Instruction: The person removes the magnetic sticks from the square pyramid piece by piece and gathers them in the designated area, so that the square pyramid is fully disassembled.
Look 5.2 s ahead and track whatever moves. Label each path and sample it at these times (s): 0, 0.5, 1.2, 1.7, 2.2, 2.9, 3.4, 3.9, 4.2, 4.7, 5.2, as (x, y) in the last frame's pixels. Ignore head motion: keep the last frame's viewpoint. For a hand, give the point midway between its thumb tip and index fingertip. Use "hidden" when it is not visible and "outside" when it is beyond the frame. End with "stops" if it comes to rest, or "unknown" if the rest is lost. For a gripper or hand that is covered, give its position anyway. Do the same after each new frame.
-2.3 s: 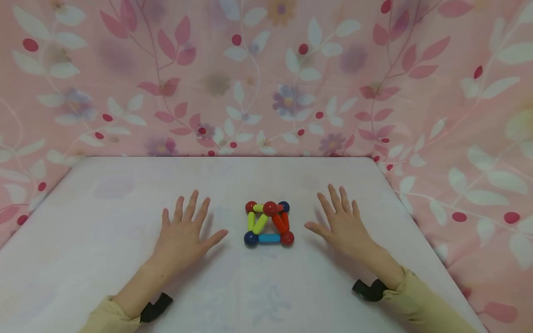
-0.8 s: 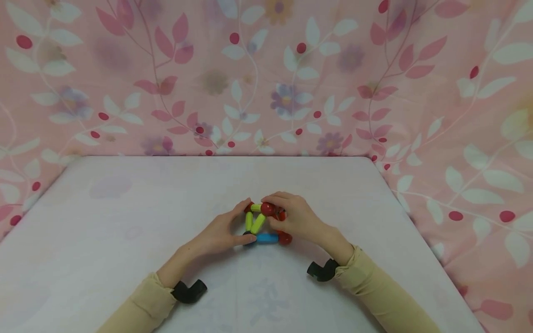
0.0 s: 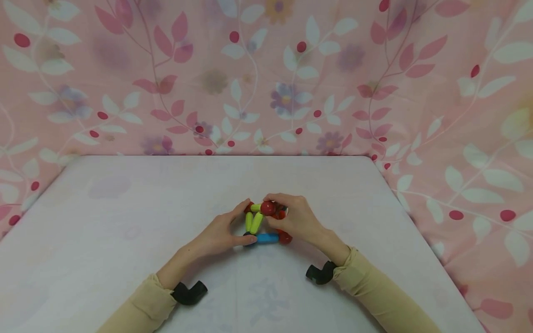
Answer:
red magnetic ball: (267, 208) (269, 207) (285, 203) (289, 200) (291, 197) (298, 191) (306, 181) (313, 175) stops
right hand: (263, 212) (264, 211) (281, 205) (286, 203) (286, 200) (296, 192) (303, 181) (310, 173) stops

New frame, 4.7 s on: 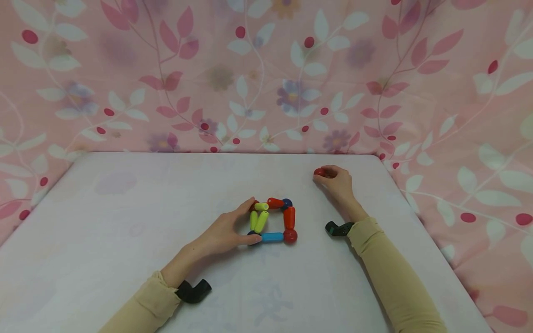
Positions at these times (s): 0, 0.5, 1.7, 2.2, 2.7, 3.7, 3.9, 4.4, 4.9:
red magnetic stick: (289, 218) (289, 218) (289, 218) (289, 218) (289, 217) (301, 220) stops
right hand: (316, 172) (317, 172) (313, 174) (297, 196) (285, 216) (293, 226) stops

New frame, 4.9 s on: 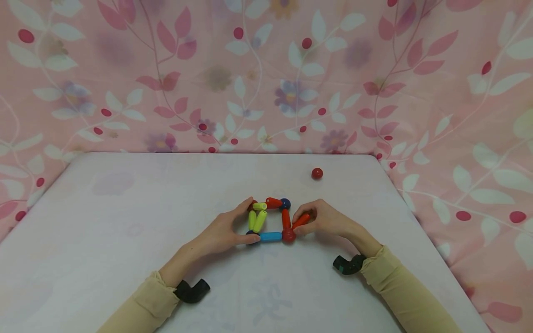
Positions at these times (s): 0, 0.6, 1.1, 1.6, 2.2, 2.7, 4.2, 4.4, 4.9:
red magnetic stick: (301, 221) (301, 221) (302, 220) (307, 187) (312, 174) (316, 175) (320, 183) stops
right hand: (292, 229) (292, 229) (293, 228) (298, 190) (304, 174) (313, 173) (324, 181) stops

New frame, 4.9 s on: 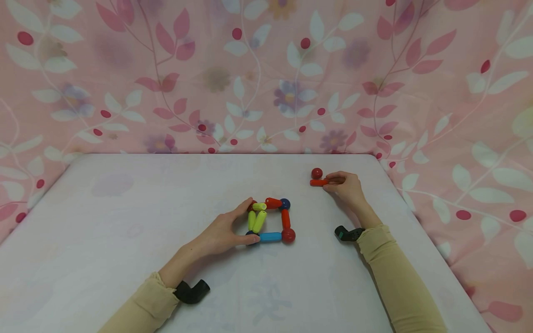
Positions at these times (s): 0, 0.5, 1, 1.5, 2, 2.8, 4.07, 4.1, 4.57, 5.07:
red magnetic stick: (273, 203) (273, 203) (273, 203) (273, 203) (273, 203) (273, 202) (281, 199) (282, 199) (291, 194) (297, 195)
right hand: (324, 182) (324, 182) (324, 182) (313, 174) (283, 195) (273, 205) (277, 204) (278, 204) (284, 201) (288, 200)

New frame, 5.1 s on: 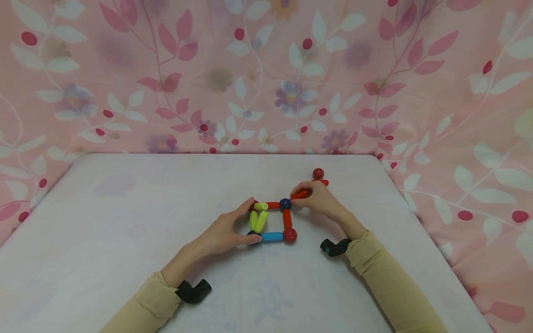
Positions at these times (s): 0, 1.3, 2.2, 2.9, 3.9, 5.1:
red magnetic stick: (299, 195) (313, 185) (326, 177) (323, 187) stops
right hand: (290, 200) (304, 186) (326, 174) (325, 185) stops

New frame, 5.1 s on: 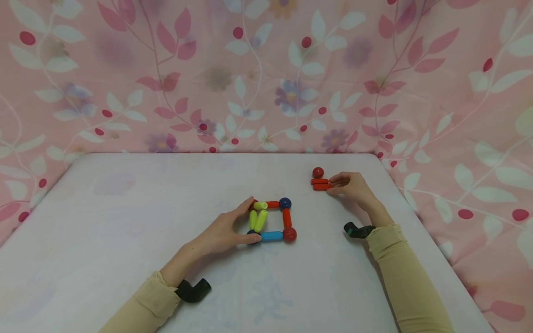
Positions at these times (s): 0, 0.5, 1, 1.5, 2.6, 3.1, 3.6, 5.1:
yellow-green magnetic stick: (261, 205) (261, 205) (261, 205) (260, 205) (266, 204) (267, 203) (267, 203) (305, 189)
right hand: (328, 186) (308, 176) (263, 204) (260, 206) (266, 205) (266, 206) (267, 206) (306, 187)

